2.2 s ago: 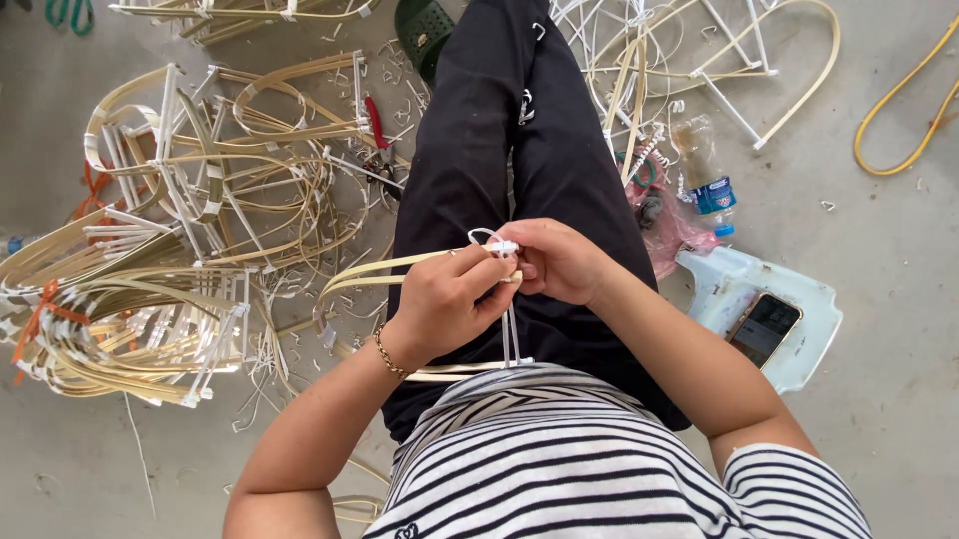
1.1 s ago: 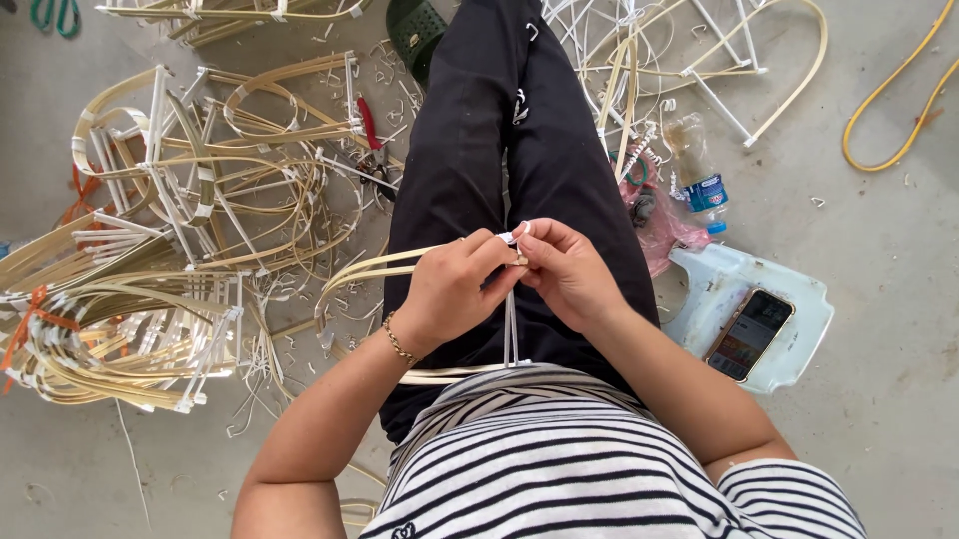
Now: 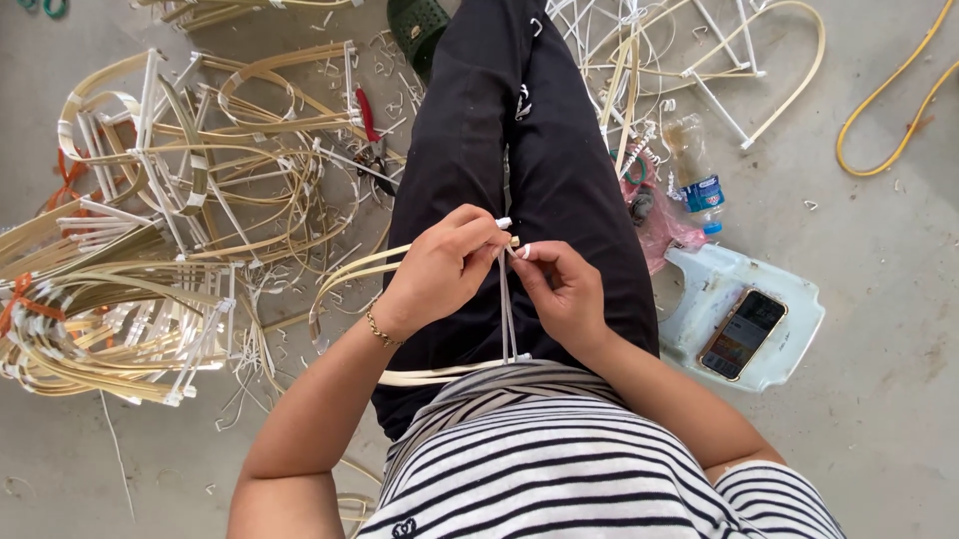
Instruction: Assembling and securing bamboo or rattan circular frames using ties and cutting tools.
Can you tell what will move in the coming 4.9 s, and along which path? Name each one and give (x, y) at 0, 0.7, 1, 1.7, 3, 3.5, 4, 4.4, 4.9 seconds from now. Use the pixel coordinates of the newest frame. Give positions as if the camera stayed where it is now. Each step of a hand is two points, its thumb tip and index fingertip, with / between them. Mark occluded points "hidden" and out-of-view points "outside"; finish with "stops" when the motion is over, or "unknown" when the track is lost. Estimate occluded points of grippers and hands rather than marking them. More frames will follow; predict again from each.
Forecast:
U-shaped bamboo frame with two white crossbars: (423, 311) (423, 315) (422, 317) (423, 318) (477, 269) (487, 263) (479, 252) (480, 259) (438, 243)
green-handled scissors: (632, 177) (632, 177) (632, 177) (632, 177) (632, 177) (632, 177) (642, 139) (640, 149) (650, 155)
single bamboo arch with a white crossbar: (619, 94) (619, 94) (619, 94) (619, 94) (619, 94) (619, 94) (647, 91) (662, 58) (662, 58)
left hand: (496, 247)/(503, 240) (504, 258)/(505, 251) (513, 259)/(498, 254) (497, 255)/(505, 242) (507, 216)/(529, 197) (485, 195)/(497, 169) (469, 180)/(475, 165) (472, 181)/(481, 165) (400, 140)/(405, 113)
right hand: (521, 264)/(521, 256) (518, 266)/(541, 238) (520, 267)/(524, 232) (519, 250)/(505, 245) (659, 236)/(661, 230) (630, 173)/(633, 161) (620, 161)/(619, 161) (617, 164)/(628, 141) (635, 174)/(636, 144)

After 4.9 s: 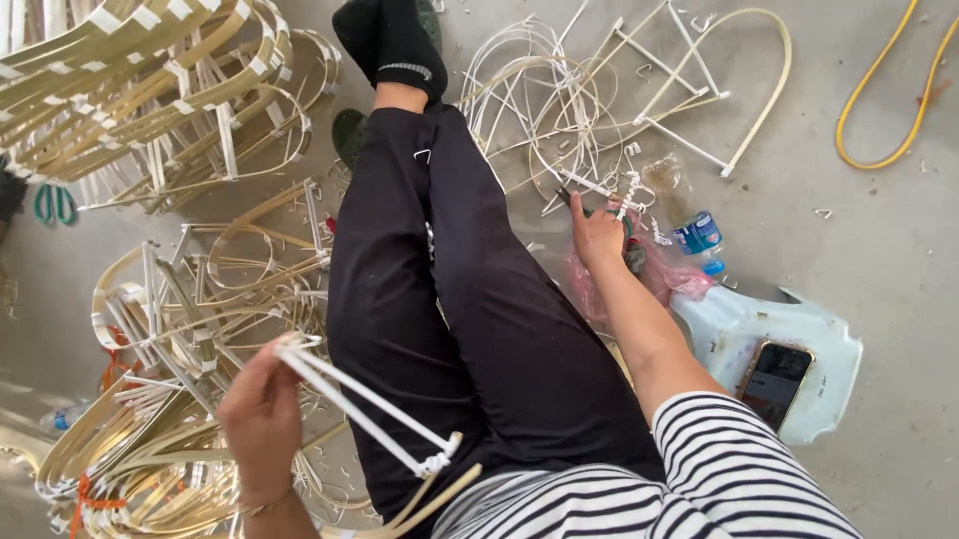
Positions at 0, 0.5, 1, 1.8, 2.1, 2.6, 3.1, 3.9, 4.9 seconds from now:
U-shaped bamboo frame with two white crossbars: (345, 449) (381, 467) (332, 534) (337, 529) (351, 502) outside (332, 538) stops
green-handled scissors: (587, 217) (590, 224) (496, 330) (533, 319) hidden hidden hidden hidden (541, 414)
left hand: (282, 361)/(279, 336) (346, 371)/(346, 352) (310, 428)/(306, 420) (310, 425)/(304, 412) (324, 402)/(334, 397) (432, 453)/(443, 456) (286, 502)/(300, 440) (357, 489)/(361, 468) (375, 477)/(371, 472)
right hand: (588, 227)/(580, 196) (571, 222)/(592, 189) (511, 315)/(502, 284) (518, 319)/(523, 288) (612, 301)/(611, 271) outside (375, 468)/(407, 484) (410, 469)/(419, 480) (398, 487)/(381, 461)

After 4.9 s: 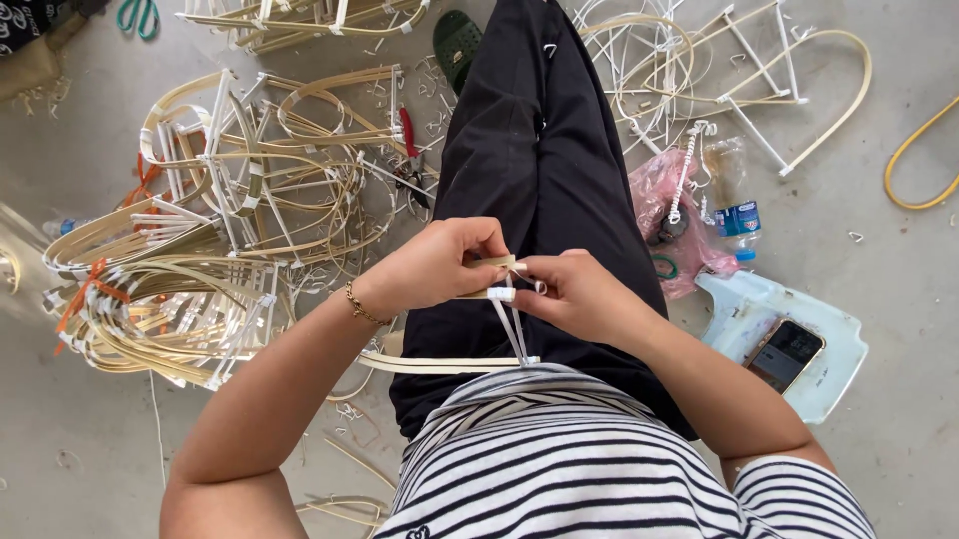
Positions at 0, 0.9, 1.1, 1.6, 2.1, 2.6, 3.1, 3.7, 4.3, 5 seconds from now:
left hand: (503, 271)/(498, 268) (515, 262)/(523, 251) (522, 263)/(529, 254) (520, 266)/(526, 257) (523, 264)/(529, 257) (521, 258)/(538, 250) (518, 275)/(536, 266) (522, 271)/(504, 256) (521, 271)/(523, 262) (501, 263)/(496, 256)
right hand: (511, 296)/(498, 271) (522, 295)/(535, 285) (525, 302)/(532, 285) (523, 302)/(536, 291) (525, 300)/(544, 294) (557, 284)/(563, 278) (562, 294)/(564, 277) (540, 220)/(527, 244) (520, 208)/(520, 235) (526, 249)/(522, 230)

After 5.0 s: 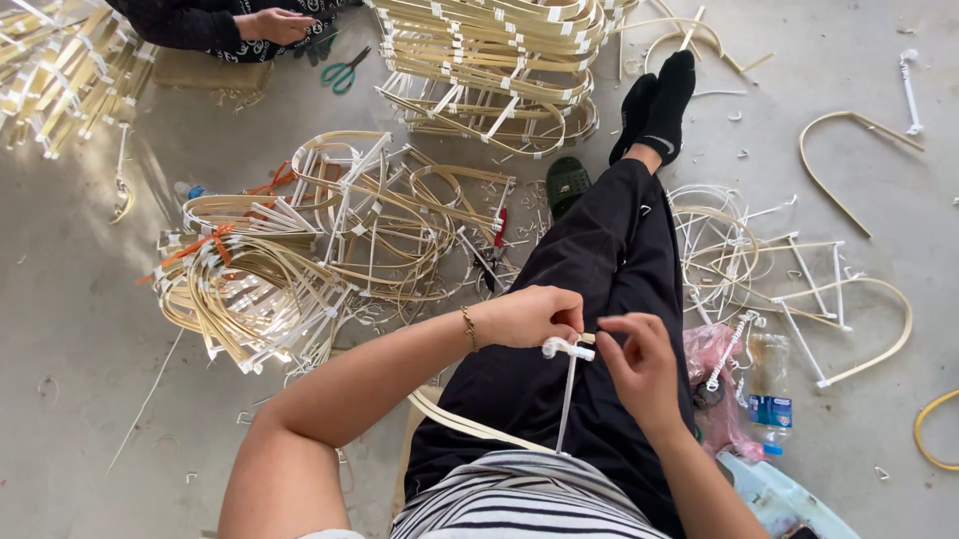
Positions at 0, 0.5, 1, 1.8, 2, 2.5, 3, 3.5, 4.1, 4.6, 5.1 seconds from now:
U-shaped bamboo frame with two white crossbars: (494, 382) (491, 380) (500, 374) (523, 361) (520, 364) (530, 366) (541, 364) (533, 370) (527, 373) stops
left hand: (576, 340)/(572, 333) (575, 337)/(581, 335) (573, 349)/(583, 347) (587, 338)/(594, 339) (581, 332)/(591, 336) (588, 342)/(581, 336) (595, 357)/(594, 344) (594, 359)/(591, 346) (599, 360)/(597, 342) (581, 348)/(582, 343) (581, 350)/(580, 344)
right hand: (596, 339)/(598, 322) (582, 344)/(590, 338) (600, 337)/(603, 356) (625, 357)/(619, 352) (618, 382)/(611, 375) (602, 389)/(597, 372) (614, 351)/(595, 364) (653, 369)/(635, 347) (605, 336)/(603, 326) (590, 364)/(584, 350) (625, 329)/(621, 314)

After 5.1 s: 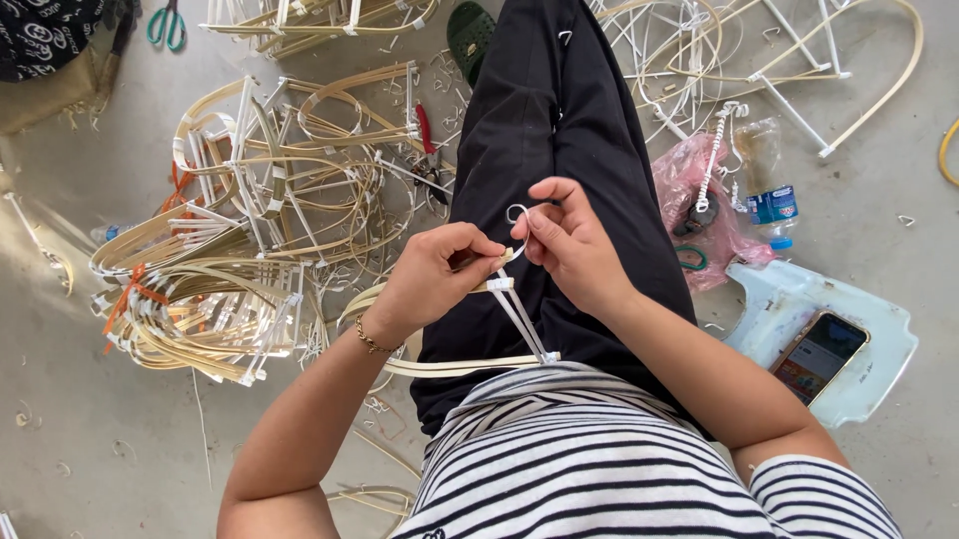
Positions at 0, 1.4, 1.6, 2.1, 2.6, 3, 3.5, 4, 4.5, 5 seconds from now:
U-shaped bamboo frame with two white crossbars: (447, 317) (442, 321) (440, 322) (441, 323) (442, 321) (448, 315) (446, 321) (447, 323) (447, 327) (429, 329)
left hand: (499, 263)/(497, 255) (499, 259)/(495, 255) (498, 261)/(498, 256) (507, 264)/(503, 259) (509, 263)/(498, 259) (498, 255)/(502, 241) (498, 277)/(513, 262) (497, 284)/(515, 269) (496, 276)/(513, 262) (490, 273)/(484, 259)
right hand: (539, 214)/(530, 199) (534, 267)/(526, 260) (530, 279)/(522, 268) (517, 264)/(516, 256) (524, 255)/(516, 253) (513, 229)/(513, 226) (511, 257)/(503, 276) (507, 260)/(506, 269) (544, 205)/(534, 209) (597, 204)/(594, 203)

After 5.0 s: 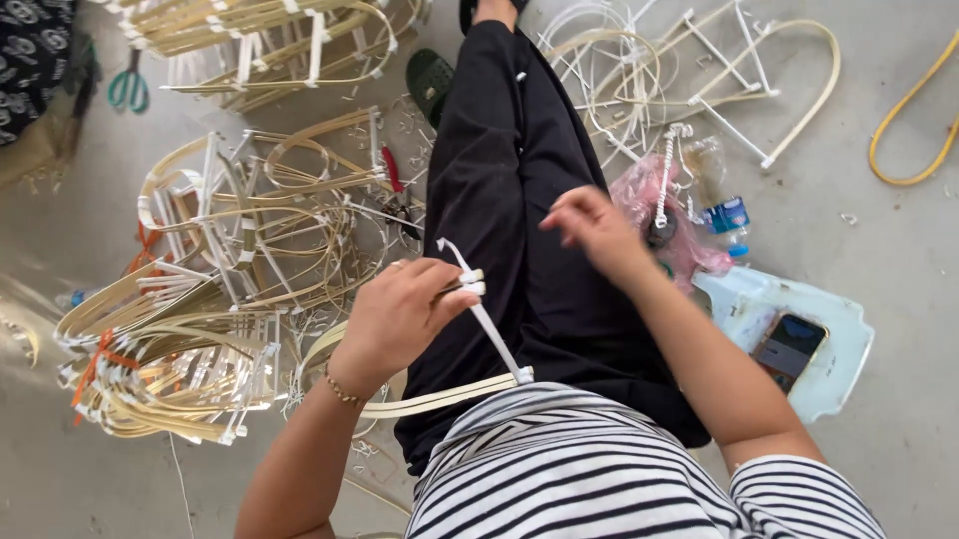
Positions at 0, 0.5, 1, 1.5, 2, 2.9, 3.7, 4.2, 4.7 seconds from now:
U-shaped bamboo frame with two white crossbars: (412, 344) (431, 323) (385, 304) (356, 332) (331, 333) (370, 342) (378, 248) (448, 233) (456, 270)
green-handled scissors: (661, 269) (661, 269) (655, 248) (666, 242) (678, 236) (365, 355) (500, 343) (482, 344) (482, 344)
left hand: (468, 284)/(462, 271) (421, 245)/(433, 218) (327, 203)/(335, 191) (297, 224)/(311, 209) (328, 223)/(333, 191) (351, 226)/(347, 184) (306, 168)/(328, 152) (314, 174)/(293, 137) (364, 305)/(322, 227)
right hand: (567, 212)/(565, 212) (661, 251)/(665, 247) (632, 276)/(636, 265) (637, 214)/(642, 196) (643, 234)/(648, 217) (431, 281)/(401, 302) (519, 355)/(486, 320) (519, 271)/(511, 230) (541, 244)/(525, 213)

